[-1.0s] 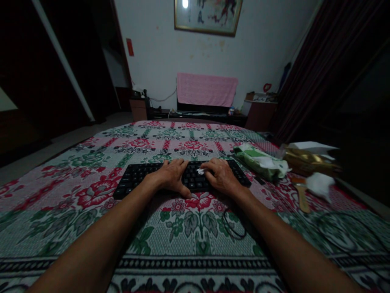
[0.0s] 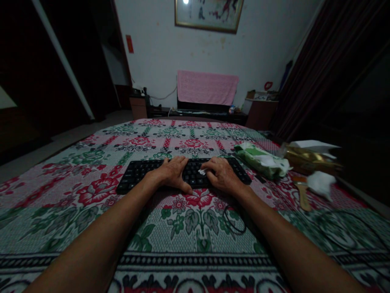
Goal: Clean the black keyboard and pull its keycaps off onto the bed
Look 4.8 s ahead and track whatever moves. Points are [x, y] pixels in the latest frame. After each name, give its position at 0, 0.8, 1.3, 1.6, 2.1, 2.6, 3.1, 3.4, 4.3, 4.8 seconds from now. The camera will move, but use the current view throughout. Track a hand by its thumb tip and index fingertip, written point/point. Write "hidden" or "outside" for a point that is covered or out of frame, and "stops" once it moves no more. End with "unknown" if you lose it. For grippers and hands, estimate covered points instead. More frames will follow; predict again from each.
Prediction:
left hand: [192, 194]/[190, 160] [192, 194]/[190, 160] [191, 193]/[190, 160] [191, 193]/[190, 160] [192, 193]/[190, 160] [192, 193]/[190, 160] [191, 192]/[190, 159] [190, 192]/[189, 159] [194, 187]/[191, 160] [194, 186]/[191, 160]

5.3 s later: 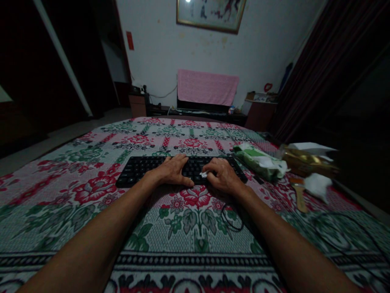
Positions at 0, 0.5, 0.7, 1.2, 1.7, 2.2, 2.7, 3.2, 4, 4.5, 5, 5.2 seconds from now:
small white wipe: [204, 174] [202, 175] [206, 175] [211, 174] [207, 168] [199, 161] [191, 162] [186, 160] [195, 165] [195, 162] [197, 162] [192, 162]
left hand: [194, 185]/[190, 159] [193, 184]/[190, 159] [194, 183]/[190, 159] [193, 183]/[190, 160] [193, 182]/[192, 159] [199, 164]/[199, 163] [187, 161]/[190, 160] [184, 158]/[183, 159] [191, 163]/[192, 164] [191, 159]/[192, 162] [194, 161]/[194, 165] [188, 160]/[188, 165]
right hand: [210, 173]/[203, 172] [209, 173]/[203, 173] [212, 172]/[207, 173] [216, 171]/[212, 173] [213, 169]/[208, 164] [202, 163]/[201, 161] [204, 168]/[202, 164] [204, 168]/[203, 165] [204, 170]/[201, 166] [203, 169]/[204, 167] stops

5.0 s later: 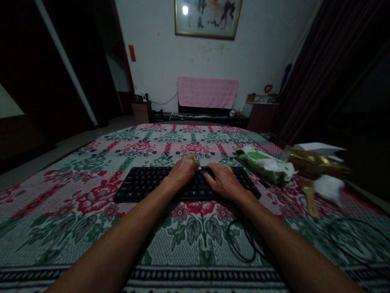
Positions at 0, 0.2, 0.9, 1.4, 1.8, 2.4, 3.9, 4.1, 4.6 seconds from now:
small white wipe: [199, 167] [194, 167] [191, 167] [190, 170] [193, 172] [195, 170] [191, 178] [194, 178] [196, 181]
left hand: [196, 166]/[196, 171] [190, 166]/[190, 170] [186, 165]/[189, 168] [186, 167]/[191, 168] [188, 170]/[194, 170] [192, 169]/[196, 168] [186, 176]/[193, 175] [188, 175]/[195, 175] [190, 178]/[198, 177]

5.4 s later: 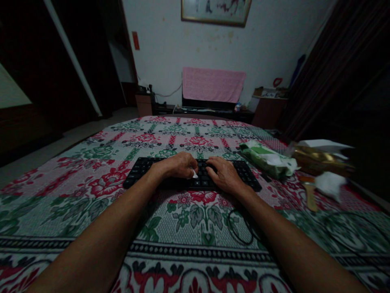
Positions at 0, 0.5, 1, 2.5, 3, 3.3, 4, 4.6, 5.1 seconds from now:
small white wipe: [194, 174] [196, 176] [195, 177] [202, 181] [201, 182] [198, 182] [196, 182] [193, 175] [190, 170]
left hand: [190, 174]/[195, 176] [190, 174]/[197, 175] [191, 175]/[196, 174] [197, 179]/[203, 178] [197, 180]/[203, 180] [192, 180]/[199, 180] [191, 179]/[195, 179] [190, 175]/[194, 174] [188, 170]/[189, 170]

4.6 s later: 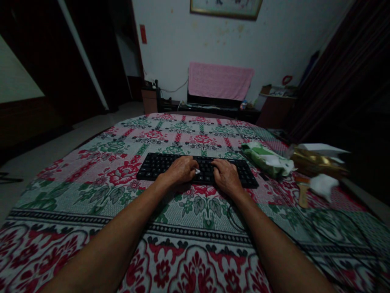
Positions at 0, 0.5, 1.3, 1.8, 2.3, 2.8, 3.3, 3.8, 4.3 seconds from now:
small white wipe: [197, 171] [195, 167] [199, 165] [203, 166] [198, 160] [200, 159] [202, 157] [198, 157] [193, 155]
left hand: [195, 171]/[198, 170] [193, 167]/[194, 166] [197, 163]/[199, 165] [199, 165]/[202, 166] [196, 159]/[196, 158] [198, 157]/[199, 157] [198, 156]/[200, 156] [197, 155]/[198, 157] [190, 155]/[193, 154]

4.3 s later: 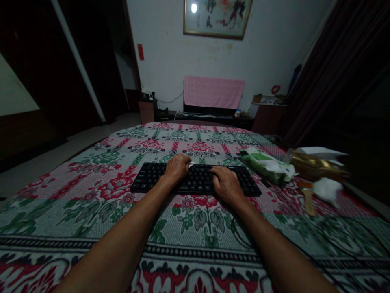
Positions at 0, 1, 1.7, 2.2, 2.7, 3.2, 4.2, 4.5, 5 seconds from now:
small white wipe: [191, 164] [192, 166] [188, 168] [192, 171] [191, 171] [194, 169] stops
left hand: [188, 163]/[190, 162] [188, 166]/[191, 164] [184, 168]/[188, 167] [189, 170]/[191, 169] [189, 170]/[189, 168] [192, 168]/[193, 167] [191, 168]/[191, 166] [191, 169]/[193, 166] [193, 171]/[195, 170]
right hand: [216, 177]/[210, 172] [216, 177]/[210, 172] [216, 176]/[210, 172] [209, 177]/[209, 171] [203, 195]/[201, 177] [207, 193]/[204, 176] [205, 188]/[204, 176] stops

